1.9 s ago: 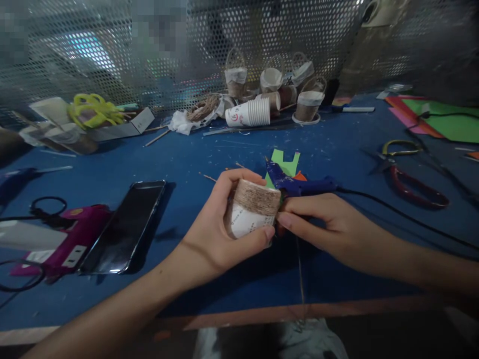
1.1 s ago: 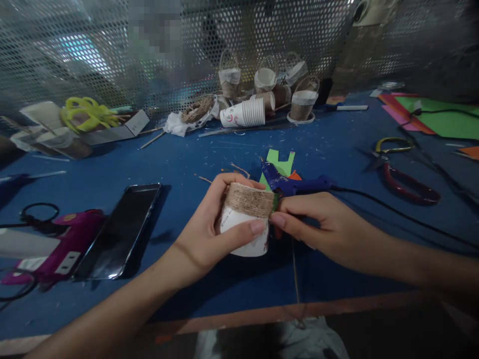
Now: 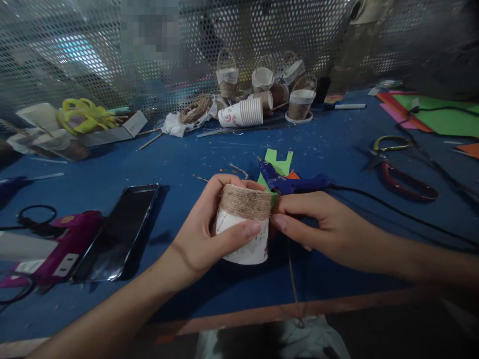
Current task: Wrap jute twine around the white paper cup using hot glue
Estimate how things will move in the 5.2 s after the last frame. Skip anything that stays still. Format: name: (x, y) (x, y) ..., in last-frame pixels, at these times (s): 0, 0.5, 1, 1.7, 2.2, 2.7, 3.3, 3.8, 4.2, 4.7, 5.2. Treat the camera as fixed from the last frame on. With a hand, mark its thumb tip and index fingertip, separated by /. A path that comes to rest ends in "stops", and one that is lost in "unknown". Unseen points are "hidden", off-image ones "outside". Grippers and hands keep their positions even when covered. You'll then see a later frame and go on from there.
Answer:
white paper cup partly wrapped in twine: (245, 221) (243, 223) (244, 221) (242, 217) (251, 207) (252, 207) (249, 210) (222, 185) (212, 182) (227, 199) (232, 207)
jute twine strand: (292, 271) (292, 272) (293, 271) (299, 270) (303, 268) (304, 268) (300, 276) (256, 240) (238, 264) (198, 282) (207, 269)
left hand: (261, 228)/(247, 195) (259, 224)/(246, 197) (258, 231)/(249, 195) (231, 172)/(245, 174) (230, 175)/(238, 184) (233, 177)/(234, 196) (265, 226)/(255, 178) (243, 192)/(214, 163) (223, 169)/(200, 158) (201, 155)/(234, 170) (215, 159)/(256, 186)
right hand: (269, 221)/(298, 240) (269, 220)/(296, 240) (268, 219)/(283, 238) (264, 215)/(269, 202) (271, 210)/(279, 198) (273, 207)/(278, 195) (275, 230)/(260, 197) (281, 280)/(260, 287) (296, 236)/(270, 246) (294, 167)/(289, 175) (297, 165)/(297, 180)

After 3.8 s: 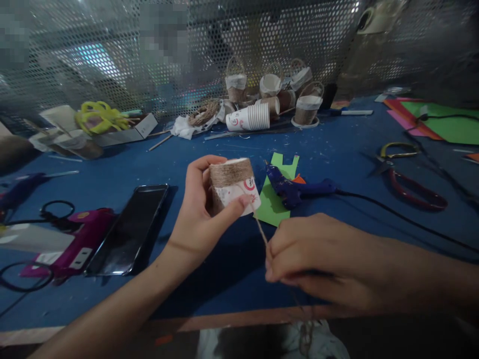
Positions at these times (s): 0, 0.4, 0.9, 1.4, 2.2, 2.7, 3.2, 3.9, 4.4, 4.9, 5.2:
white paper cup partly wrapped in twine: (233, 186) (224, 183) (238, 200) (242, 208) (246, 217) (246, 218) (246, 220) (238, 206) (236, 203) stops
jute twine strand: (264, 241) (248, 263) (211, 277) (218, 266) (222, 266) stops
blue hot glue gun: (296, 189) (296, 189) (296, 189) (296, 189) (296, 189) (291, 189) (317, 151) (325, 207) (327, 208) (330, 210) (332, 209)
left hand: (253, 194)/(225, 166) (235, 172)/(212, 161) (217, 158)/(245, 173) (228, 162)/(265, 189) (234, 167)/(271, 205) (239, 168)/(269, 207) (244, 169)/(270, 212) (235, 168)/(244, 176) (230, 172)/(240, 173) (232, 176)/(241, 173) (227, 172)/(236, 170)
right hand: (288, 281)/(268, 286) (303, 239)/(278, 247) (301, 172)/(295, 179) (304, 170)/(303, 184) (300, 176)/(298, 184) (307, 198)/(294, 185) (307, 168)/(312, 165) (316, 211)/(327, 207) (311, 211)/(326, 209) (312, 217)/(328, 210) (314, 217)/(330, 209)

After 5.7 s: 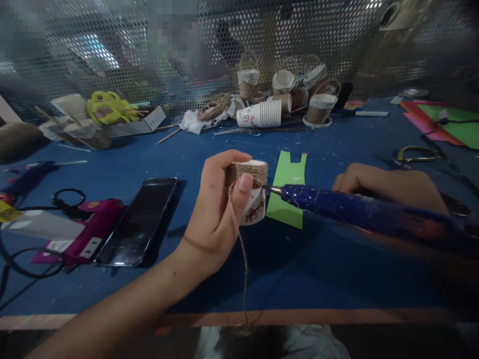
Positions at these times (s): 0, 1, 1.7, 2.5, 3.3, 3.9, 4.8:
white paper cup partly wrapped in twine: (251, 192) (251, 189) (243, 190) (241, 193) stops
jute twine strand: (245, 263) (245, 265) (225, 267) (213, 265) (214, 263) (210, 264) (209, 266)
blue hot glue gun: (367, 212) (366, 216) (372, 210) (373, 212) (373, 216) (375, 216) (377, 219)
left hand: (248, 172)/(251, 162) (249, 181)/(253, 166) (231, 168)/(239, 158) (226, 160)/(239, 161) (229, 160)/(247, 160) (229, 159)/(248, 161) (236, 162)/(256, 165)
right hand: (331, 217)/(345, 212) (332, 208)/(346, 213) (333, 209)/(353, 210) (332, 210)/(351, 211) (338, 211)/(352, 211) (333, 210)/(357, 214) (338, 208)/(358, 214)

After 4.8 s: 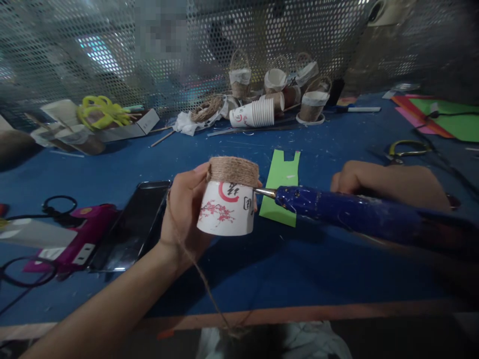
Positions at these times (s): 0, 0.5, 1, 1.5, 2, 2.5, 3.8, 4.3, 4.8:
white paper cup partly wrapped in twine: (229, 196) (232, 198) (227, 194) (240, 187) (249, 192) (252, 199) (261, 212) stops
jute twine strand: (198, 268) (198, 268) (197, 268) (234, 259) (274, 264) (318, 271) (322, 270) stops
blue hot glue gun: (364, 214) (365, 216) (363, 212) (299, 186) stops
left hand: (223, 163)/(245, 166) (220, 166)/(247, 169) (228, 161)/(242, 162) (253, 178)/(244, 158) (263, 211)/(251, 160) (278, 220)/(257, 170) (280, 236)/(267, 181) (286, 235)/(267, 181) (287, 233)/(268, 182)
right hand: (328, 205)/(348, 210) (332, 205)/(349, 212) (324, 207)/(341, 208) (305, 196)/(296, 177) (292, 269)/(263, 248) (286, 220)/(293, 245) (288, 212)/(315, 238) (287, 214)/(313, 238) (284, 219)/(306, 237)

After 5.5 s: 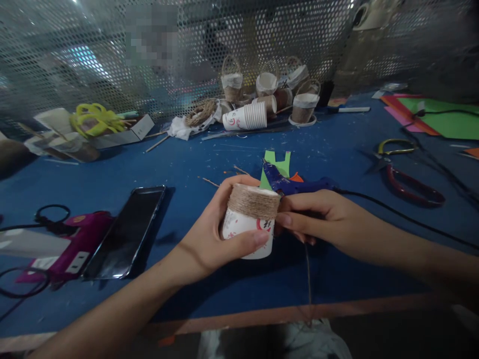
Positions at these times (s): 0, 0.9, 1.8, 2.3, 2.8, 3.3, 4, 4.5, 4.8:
white paper cup partly wrapped in twine: (251, 219) (250, 221) (261, 213) (262, 214) (261, 214) (260, 212) (244, 201) (243, 210) (248, 216)
jute twine strand: (308, 271) (309, 271) (315, 270) (313, 269) (316, 271) (316, 272) (252, 266) (226, 265) (229, 268)
left hand: (270, 241)/(258, 189) (265, 243)/(258, 187) (239, 183)/(262, 165) (275, 230)/(265, 177) (277, 229)/(259, 186) (277, 229)/(262, 187) (231, 174)/(242, 173) (220, 165)/(267, 191) (222, 170)/(270, 197)
right hand: (270, 224)/(295, 238) (270, 223)/(280, 239) (276, 217)/(285, 198) (278, 216)/(279, 199) (277, 218)/(266, 196) (280, 215)/(266, 196) (327, 200)/(327, 221) (298, 177)/(300, 187) (296, 177)/(298, 185)

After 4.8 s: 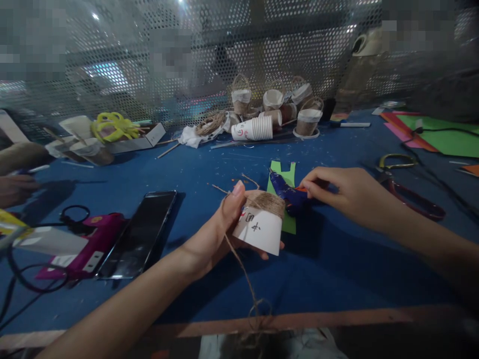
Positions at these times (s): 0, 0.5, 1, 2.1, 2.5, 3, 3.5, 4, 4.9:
white paper cup partly wrapped in twine: (260, 221) (261, 222) (262, 222) (261, 219) (250, 210) (247, 205) (244, 202) (242, 200) (243, 205)
jute twine strand: (243, 269) (244, 270) (243, 271) (242, 272) (238, 272) (239, 273) (239, 272) (240, 271) (229, 275)
blue hot glue gun: (293, 196) (293, 196) (294, 196) (352, 160) (357, 216) (351, 216) (352, 221) (350, 223) (358, 230)
left hand: (239, 179)/(279, 205) (244, 179)/(280, 202) (243, 180)/(278, 201) (242, 178)/(279, 204) (244, 177)/(255, 182) (238, 175)/(243, 176) (238, 180)/(236, 171) (240, 181)/(234, 169) (236, 179)/(239, 170)
right hand: (302, 187)/(304, 194) (309, 183)/(309, 193) (303, 191)/(303, 192) (312, 171)/(324, 177) (323, 215)/(328, 210) (317, 214)/(333, 213) (316, 213)/(333, 216) (317, 210)/(334, 216) (321, 212)/(336, 222)

